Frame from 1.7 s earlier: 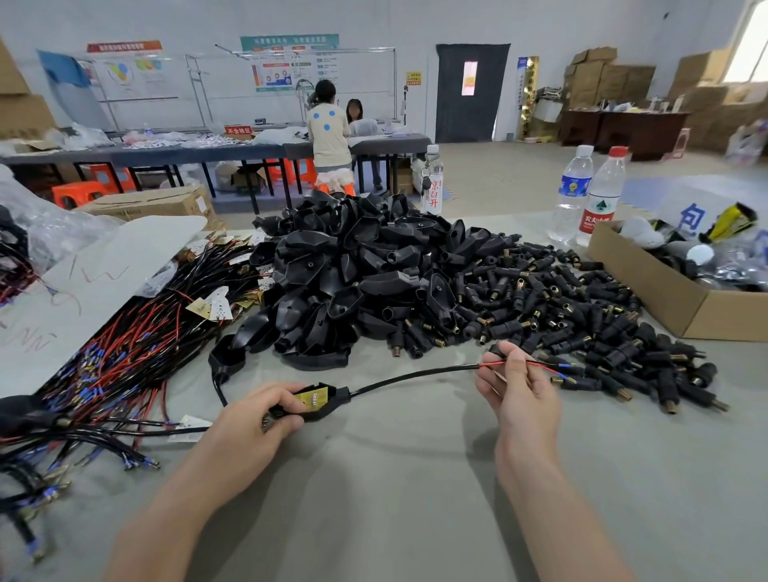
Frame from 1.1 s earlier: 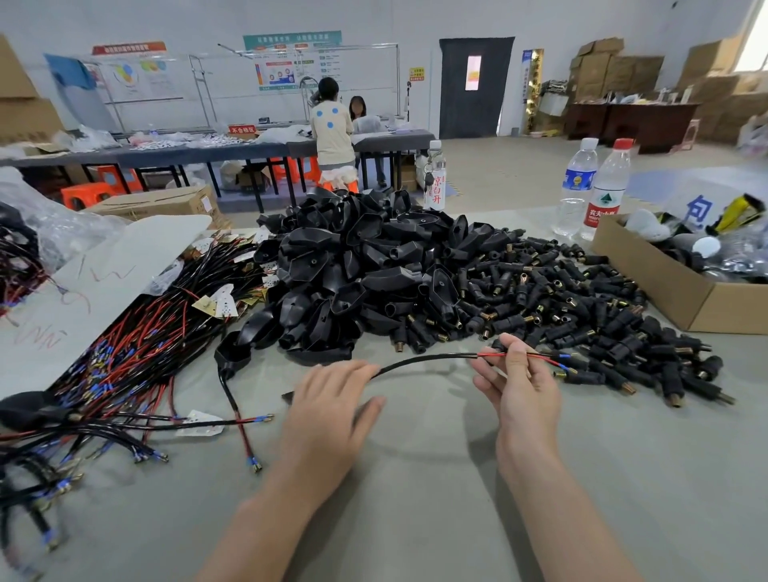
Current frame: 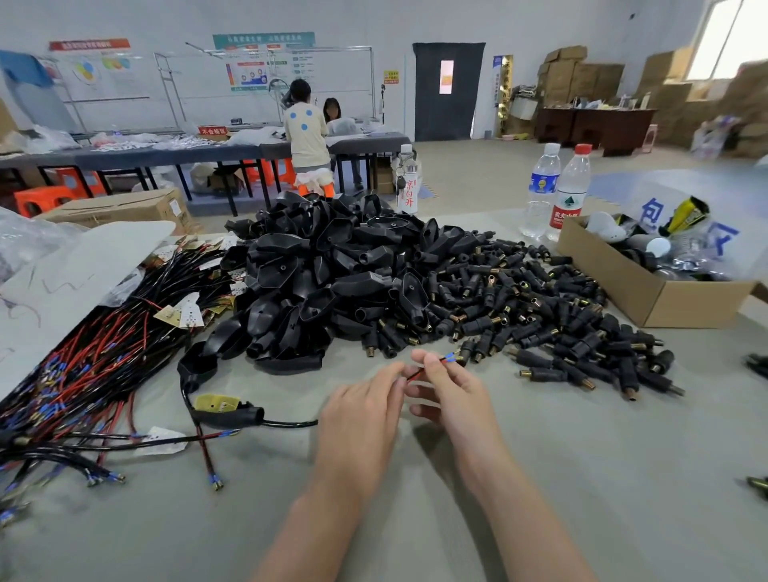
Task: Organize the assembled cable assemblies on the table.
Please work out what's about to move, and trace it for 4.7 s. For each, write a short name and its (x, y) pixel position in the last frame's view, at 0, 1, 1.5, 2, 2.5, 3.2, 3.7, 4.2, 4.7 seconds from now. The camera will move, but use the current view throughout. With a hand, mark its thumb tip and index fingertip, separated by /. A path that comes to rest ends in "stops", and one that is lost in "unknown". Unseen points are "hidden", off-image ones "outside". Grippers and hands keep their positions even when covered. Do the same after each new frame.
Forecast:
black lamp housing with circuit board and cable: (240, 416) (247, 416) (246, 417) (247, 416) (247, 416) (247, 416) (248, 415) (266, 411) (276, 409)
black rubber stalk with brass threaded tip: (546, 374) (546, 376) (474, 355) (465, 357) (468, 358) (450, 365) (420, 374) (448, 363) (450, 361)
left hand: (404, 380)/(406, 364) (397, 379)/(397, 395) (409, 382)/(401, 386) (417, 388)/(406, 391) (418, 391)/(410, 396) (404, 378)/(396, 383) (395, 369)/(396, 383) (373, 359)/(393, 409) (385, 377)/(383, 409)
right hand: (426, 357)/(407, 355) (536, 379)/(537, 363) (482, 345)/(464, 352) (473, 346)/(454, 358) (477, 342)/(456, 356) (460, 348)/(447, 354) (439, 358)/(425, 362) (464, 354)/(453, 349) (465, 354)/(452, 350)

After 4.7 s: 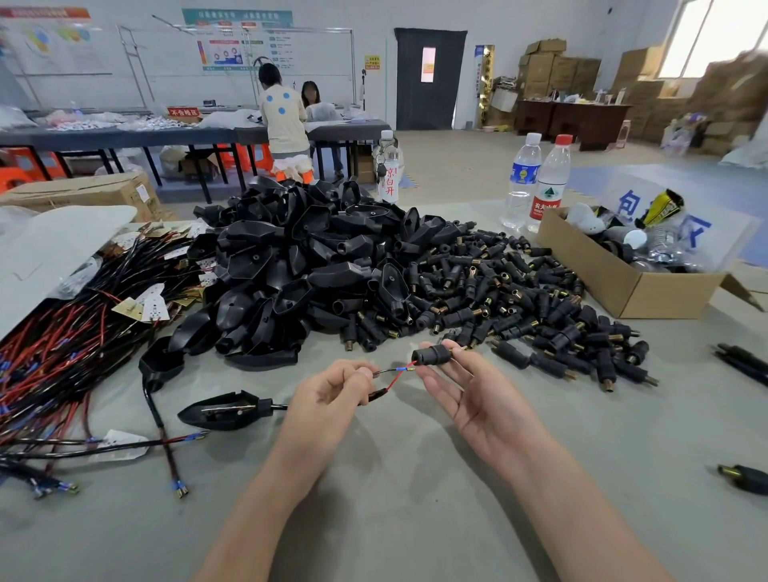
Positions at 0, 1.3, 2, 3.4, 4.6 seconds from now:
black rubber stalk with brass threaded tip: (432, 355) (428, 354) (413, 367) (408, 364) (400, 372)
left hand: (363, 372)/(362, 407) (375, 377)/(397, 394) (391, 380)/(394, 406) (382, 378)/(386, 386) (391, 393)/(398, 370)
right hand: (446, 348)/(433, 343) (447, 344)/(430, 339) (430, 354)/(413, 353) (431, 355)/(413, 343) (424, 358)/(412, 350)

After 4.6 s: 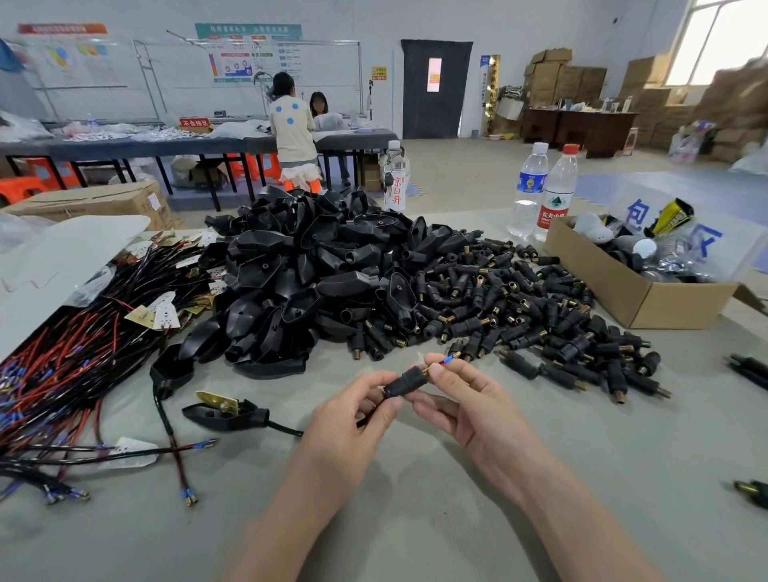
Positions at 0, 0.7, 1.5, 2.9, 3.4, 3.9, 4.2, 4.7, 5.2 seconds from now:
black lamp housing with circuit board and cable: (245, 418) (246, 417) (272, 415) (275, 419) (275, 418) (281, 421) (278, 422) (282, 425) (355, 415)
black rubber stalk with brass threaded tip: (407, 382) (400, 384) (431, 373) (433, 374) (429, 375) (433, 375) (416, 384) (428, 377) (420, 381)
left hand: (398, 403)/(405, 380) (393, 403)/(396, 385) (389, 403)/(386, 402) (382, 403)/(380, 402) (379, 398)/(379, 404) (392, 397)/(387, 411) (392, 401)/(387, 408) (382, 401)/(382, 407) (379, 402)/(380, 405)
right hand: (431, 368)/(419, 360) (452, 350)/(439, 355) (450, 360)/(430, 358) (453, 361)/(434, 351) (451, 360)/(433, 350) (452, 355)/(433, 351) (437, 361)/(416, 361) (446, 355)/(427, 356) (437, 361)/(420, 361)

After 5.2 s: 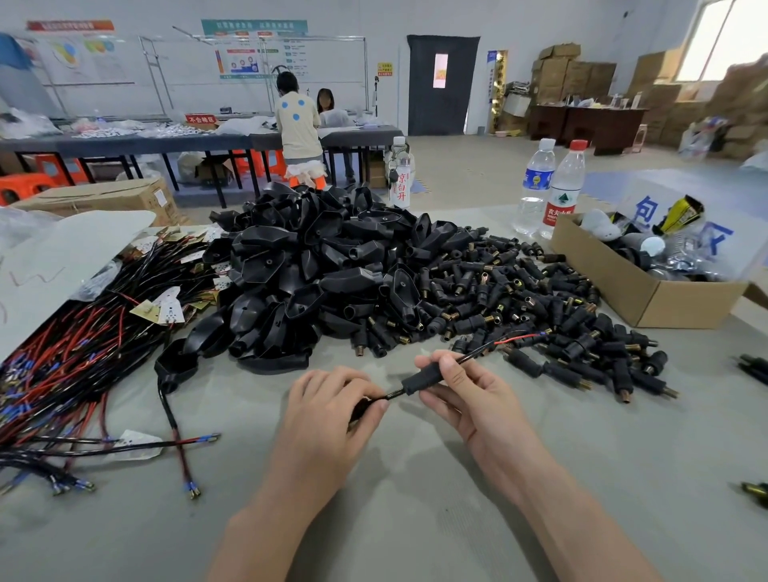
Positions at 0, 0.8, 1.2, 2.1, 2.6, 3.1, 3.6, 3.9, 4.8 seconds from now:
black lamp housing with circuit board and cable: (358, 410) (379, 404) (379, 410) (381, 414) (371, 410) (367, 413) (365, 404) (377, 396) (375, 388)
black rubber stalk with brass threaded tip: (424, 378) (441, 372) (443, 375) (411, 391) (400, 394) (403, 393) (413, 379) (425, 374) (427, 366)
left hand: (382, 399)/(382, 402) (395, 405)/(393, 380) (393, 413)/(390, 385) (402, 408)/(402, 402) (388, 408)/(389, 403) (389, 407)/(387, 396) (388, 410)/(382, 384) (394, 406)/(389, 376) (391, 395)/(379, 359)
right hand: (441, 358)/(424, 357) (474, 346)/(444, 347) (476, 347)/(462, 352) (459, 348)/(444, 358) (525, 335)/(510, 343) (432, 372)/(422, 375) (440, 359)/(432, 359) (420, 378)/(419, 359) (432, 373)/(429, 351)

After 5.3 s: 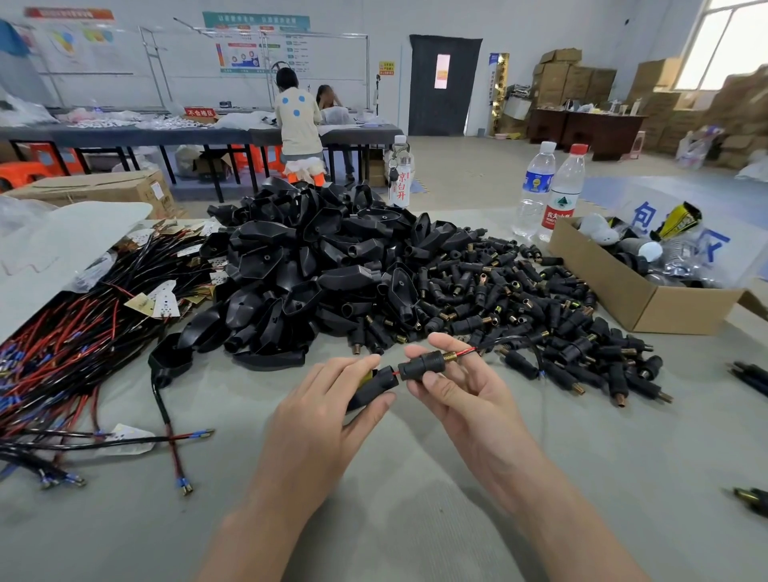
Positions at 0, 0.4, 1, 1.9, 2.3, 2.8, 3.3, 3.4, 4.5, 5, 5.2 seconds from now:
black rubber stalk with brass threaded tip: (421, 366) (419, 369) (419, 373) (420, 378) (417, 377) (413, 380) (410, 382) (410, 383) (425, 375) (418, 379) (417, 381)
left hand: (387, 394)/(374, 359) (387, 395)/(377, 361) (389, 400)/(377, 367) (395, 408)/(390, 378) (394, 406)/(388, 376) (393, 405)/(388, 375) (395, 406)/(395, 372) (397, 405)/(393, 374) (368, 393)/(372, 378) (377, 400)/(380, 383) (368, 384)/(368, 384)
right hand: (428, 376)/(425, 341) (424, 382)/(418, 344) (419, 384)/(417, 351) (423, 393)/(415, 355) (420, 393)/(413, 357) (414, 394)/(407, 357) (437, 358)/(402, 353) (434, 358)/(400, 355) (419, 382)/(414, 362) (414, 387)/(407, 367) (414, 387)/(407, 371)

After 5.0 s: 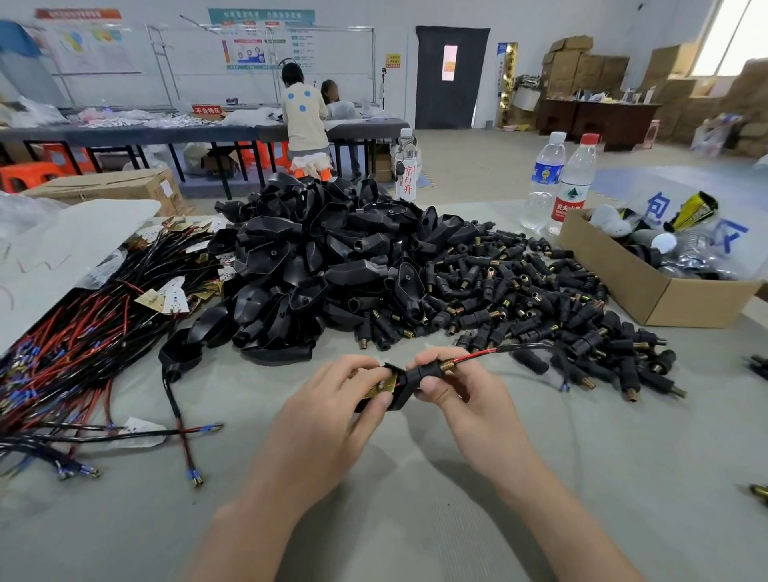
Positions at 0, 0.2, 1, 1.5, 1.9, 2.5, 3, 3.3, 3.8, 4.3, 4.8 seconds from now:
black lamp housing with circuit board and cable: (390, 388) (389, 390) (376, 384) (334, 389) (303, 399) (276, 420) (332, 391) (222, 377) outside outside outside
black rubber stalk with brass threaded tip: (425, 373) (424, 374) (420, 371) (373, 383) (333, 396) hidden hidden hidden outside hidden hidden
left hand: (383, 394)/(386, 377) (374, 378)/(375, 378) (368, 366)/(381, 362) (326, 366)/(339, 375) (292, 369)/(302, 368) (392, 389)/(393, 392) (335, 395)/(326, 403) (210, 377)/(205, 383) outside outside outside
right hand: (420, 381)/(413, 360) (421, 381)/(413, 365) (418, 382)/(413, 356) (567, 349)/(537, 338) (536, 343)/(498, 343) (528, 337)/(487, 340) (522, 351)/(486, 352) (434, 342)/(406, 357) (93, 396)/(48, 425) (73, 431)/(40, 441) (96, 454)/(56, 457)

